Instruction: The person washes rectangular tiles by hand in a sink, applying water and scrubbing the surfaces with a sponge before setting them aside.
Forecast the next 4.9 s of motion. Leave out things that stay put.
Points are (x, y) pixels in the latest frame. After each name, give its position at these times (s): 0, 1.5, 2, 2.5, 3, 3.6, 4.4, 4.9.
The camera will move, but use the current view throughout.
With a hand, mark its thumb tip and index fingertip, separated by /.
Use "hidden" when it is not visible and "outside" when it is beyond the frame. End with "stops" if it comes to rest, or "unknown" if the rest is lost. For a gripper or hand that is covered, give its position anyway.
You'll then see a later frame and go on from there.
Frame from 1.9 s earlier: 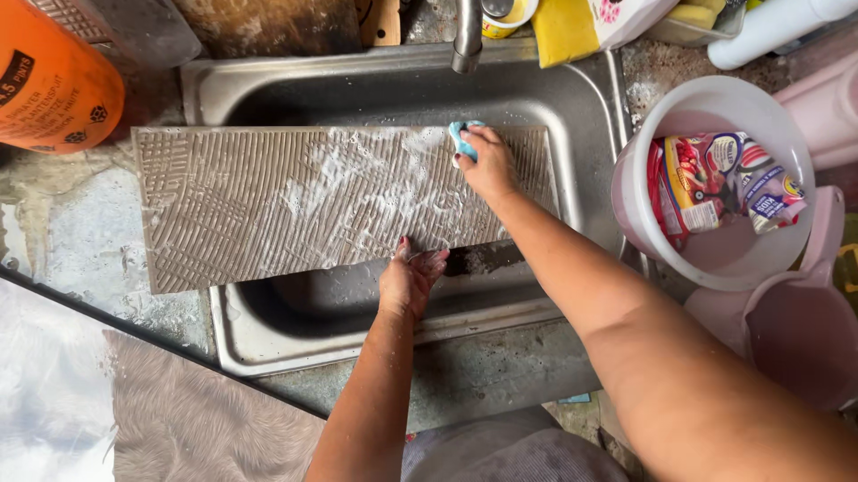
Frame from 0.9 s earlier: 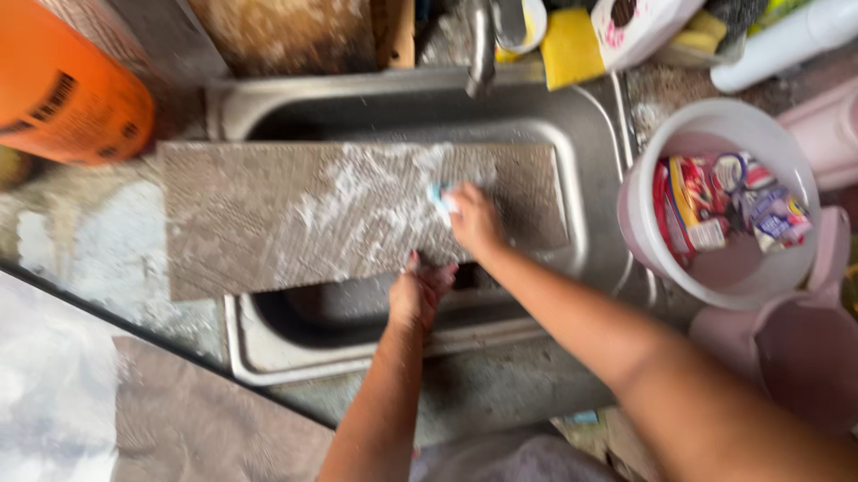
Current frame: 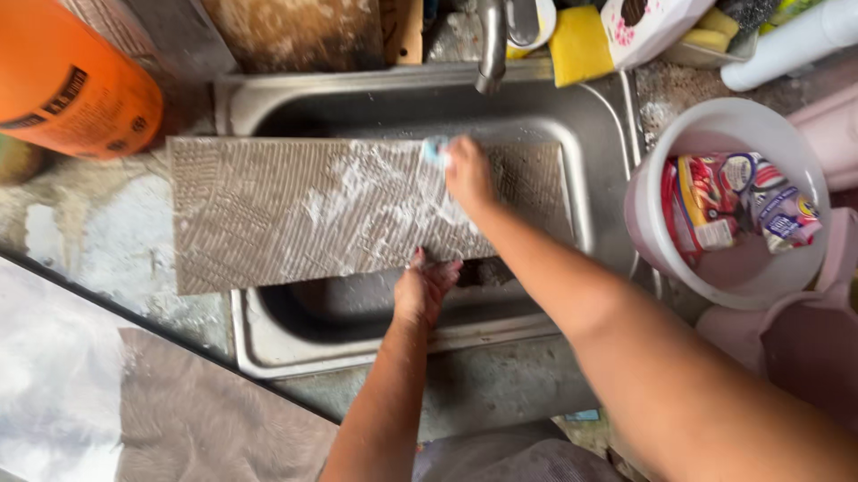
long brown tile with ridged back: (373, 208) (372, 213) (369, 213) (369, 208) (368, 204) (384, 202) (402, 209) (405, 204)
small blue sponge: (436, 151) (509, 162) (502, 185) (508, 162) (503, 161) (525, 225) (533, 223) (514, 222)
left hand: (421, 259)/(428, 256) (421, 256)/(433, 254) (422, 250)/(437, 248) (421, 249)/(433, 247) (419, 250)/(438, 250) (509, 238)/(499, 216) (520, 237)/(537, 223) (508, 241)/(516, 238)
right hand: (455, 169)/(446, 157) (523, 168)/(519, 157) (518, 197)/(512, 185) (522, 181)/(516, 167) (517, 170)/(512, 159) (531, 224)/(533, 215) (569, 253)/(560, 256) (561, 247)/(553, 249)

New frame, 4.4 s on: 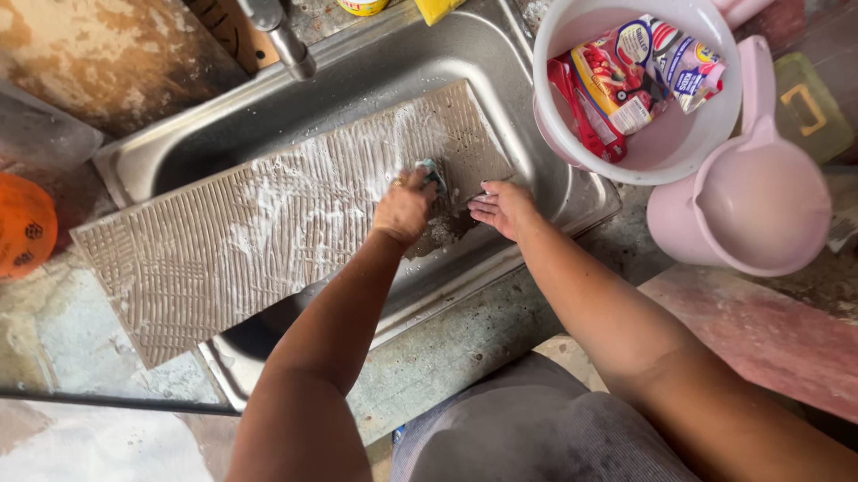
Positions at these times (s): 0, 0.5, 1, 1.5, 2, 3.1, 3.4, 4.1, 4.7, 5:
long brown tile with ridged back: (298, 214) (302, 208) (303, 207) (304, 210) (306, 205) (287, 212) (283, 209) (283, 206) (284, 199) (286, 196)
small blue sponge: (429, 174) (419, 177) (435, 152) (453, 126) (481, 140) hidden hidden hidden hidden (488, 132)
left hand: (421, 194)/(434, 173) (421, 199)/(428, 192) (409, 199)/(410, 184) (458, 154)/(457, 143) (469, 147)/(476, 143) (450, 106)/(450, 96) (457, 78)/(451, 70) (479, 90)/(472, 87) (461, 98)/(460, 97) (473, 133)/(479, 130)

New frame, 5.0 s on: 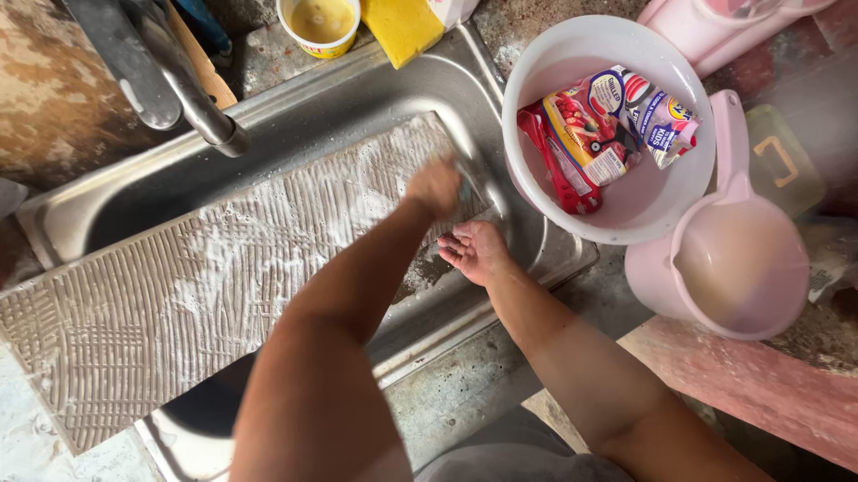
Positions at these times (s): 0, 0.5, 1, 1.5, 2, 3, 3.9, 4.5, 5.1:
long brown tile with ridged back: (241, 268) (247, 276) (246, 277) (246, 281) (253, 274) (257, 276) (259, 272) (260, 271) (247, 284)
small blue sponge: (461, 187) (463, 191) (465, 194) (481, 216) (462, 230) hidden (404, 230) (432, 238) (397, 257)
left hand: (445, 190)/(452, 185) (449, 189)/(457, 185) (454, 207)/(464, 188) (467, 212)/(483, 208) (448, 217)/(454, 211) (426, 222)/(436, 216) (405, 235)/(404, 243) (418, 238)/(417, 232) (399, 172)/(394, 152)
right hand: (460, 227)/(459, 229) (460, 239)/(461, 237) (472, 236)/(468, 237) (465, 244)/(470, 239) (487, 225)/(475, 239) (481, 223)/(470, 235) (477, 217)/(469, 231) (474, 216)/(468, 230) (467, 224)/(464, 239)

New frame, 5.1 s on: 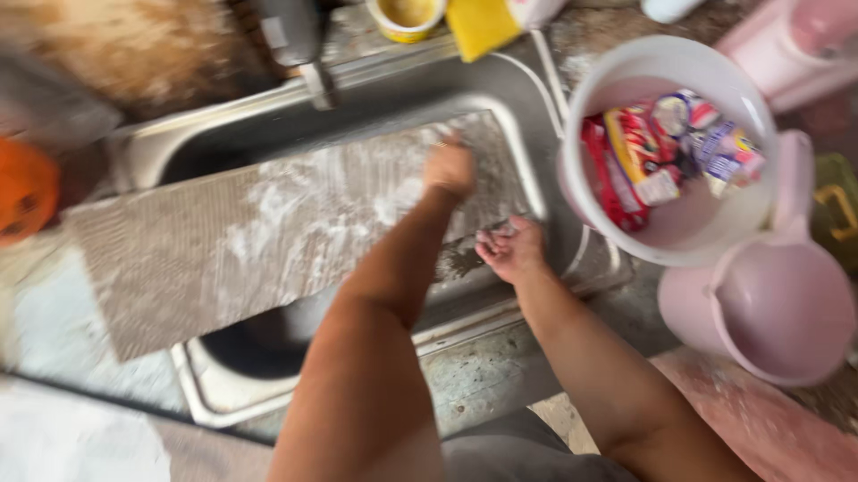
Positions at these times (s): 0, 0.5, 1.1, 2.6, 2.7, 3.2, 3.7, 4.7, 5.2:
long brown tile with ridged back: (300, 228) (337, 240) (247, 267) (253, 253) (263, 242) (255, 254) (258, 235) stops
small blue sponge: (446, 231) (410, 240) (194, 283) (57, 251) (78, 293) (351, 51) (346, 39) outside outside
metal faucet lever: (288, 27) (288, 27) (288, 27) (288, 27) (288, 27) (288, 27) outside outside outside
left hand: (460, 154)/(458, 134) (412, 251)/(404, 234) (78, 400)/(32, 410) (81, 387)/(88, 371) (89, 377)/(94, 361) (86, 387)/(85, 373) (219, 217)/(222, 197) (356, 170)/(360, 153) (323, 136)/(344, 143)
right hand: (512, 218)/(506, 231) (469, 242)/(451, 248) (207, 274)/(173, 249) (113, 285)/(69, 283) (120, 293)/(73, 294) (368, 52)/(375, 44) (210, 71)/outside (333, 111)/(315, 136) (305, 172)/(307, 188)

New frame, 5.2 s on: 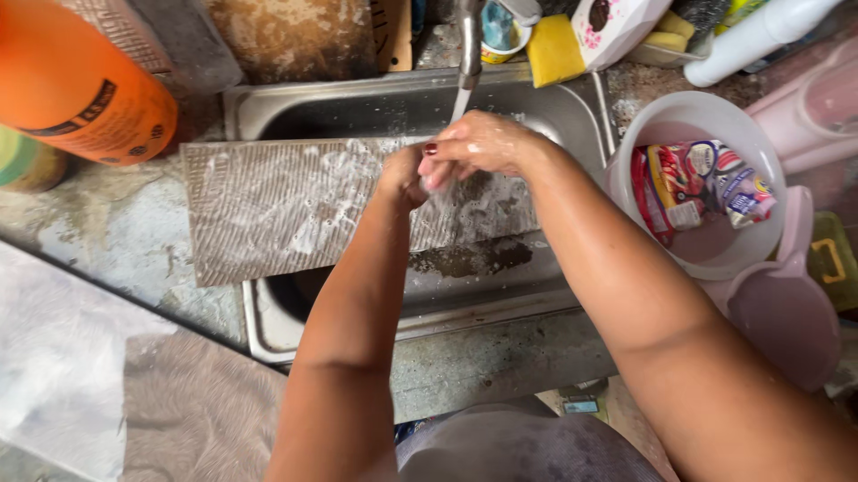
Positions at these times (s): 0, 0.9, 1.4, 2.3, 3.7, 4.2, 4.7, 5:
left hand: (433, 134)/(449, 143) (401, 121)/(409, 125) (475, 109)/(475, 118) (443, 211)/(427, 164) (475, 119)/(490, 124) (438, 146)/(440, 138) (449, 192)/(434, 155) (455, 195)/(442, 156)
right hand: (438, 154)/(436, 167) (421, 126)/(434, 130) (502, 106)/(499, 114) (444, 147)/(441, 147) (486, 144)/(480, 150) (446, 119)/(442, 133) (509, 166)/(541, 136) (511, 154)/(532, 129)

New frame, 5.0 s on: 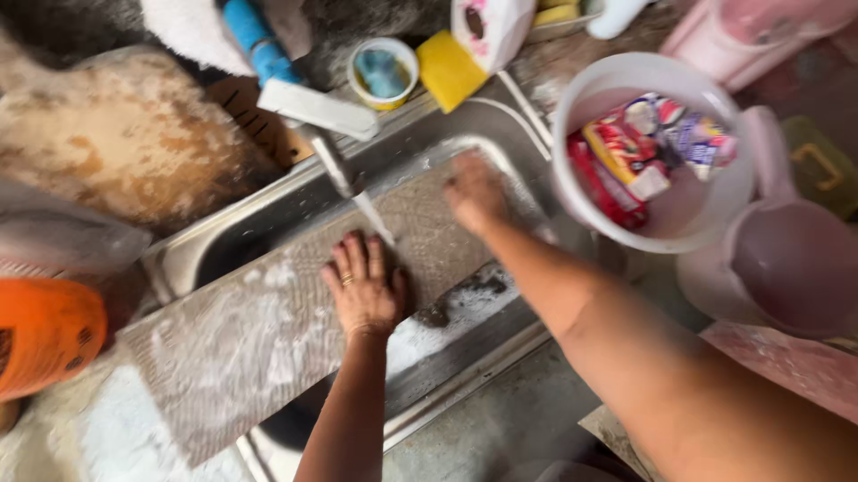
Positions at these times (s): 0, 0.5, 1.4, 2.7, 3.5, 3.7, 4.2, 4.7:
long brown tile with ridged back: (328, 295) (328, 295) (328, 295) (328, 295) (343, 270) (345, 272) (330, 308) (349, 248)
left hand: (398, 268)/(370, 233) (386, 252)/(379, 238) (334, 236)/(339, 231) (401, 281)/(423, 280) (139, 367)/(82, 388) (156, 375)/(155, 388) (133, 462)/(128, 460) (147, 439)/(137, 443)
right hand: (443, 192)/(455, 159) (350, 222)/(342, 222) (348, 208)/(343, 211) (345, 201)/(348, 212) (483, 249)/(477, 272) (489, 231)/(474, 237) (489, 236)/(484, 236) (513, 187)/(501, 173)

